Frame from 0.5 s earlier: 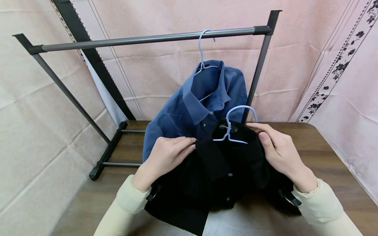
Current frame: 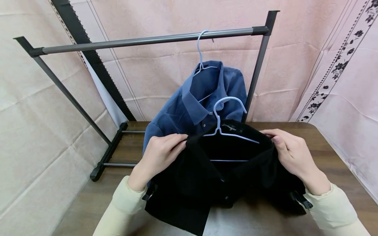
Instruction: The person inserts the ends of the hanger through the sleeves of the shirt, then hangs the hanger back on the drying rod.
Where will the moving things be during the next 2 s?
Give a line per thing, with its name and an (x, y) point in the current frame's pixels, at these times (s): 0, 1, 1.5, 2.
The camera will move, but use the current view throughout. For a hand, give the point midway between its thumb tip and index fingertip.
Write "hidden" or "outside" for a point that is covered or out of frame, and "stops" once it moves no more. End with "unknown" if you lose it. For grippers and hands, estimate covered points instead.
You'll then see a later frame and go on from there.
light blue wire hanger: (219, 130) (223, 134) (228, 133) (235, 135)
left hand: (186, 141) (191, 144) (187, 146) (174, 152)
right hand: (266, 134) (262, 149) (265, 147) (271, 150)

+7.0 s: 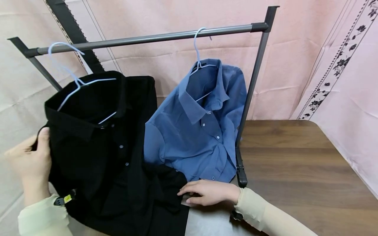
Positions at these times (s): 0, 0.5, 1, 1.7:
black button-up shirt: (112, 156) (131, 152) (141, 140) hidden
light blue wire hanger: (79, 83) (121, 73) (143, 56) hidden
left hand: (46, 139) (83, 125) (103, 112) unknown
right hand: (181, 198) (187, 195) (190, 194) unknown

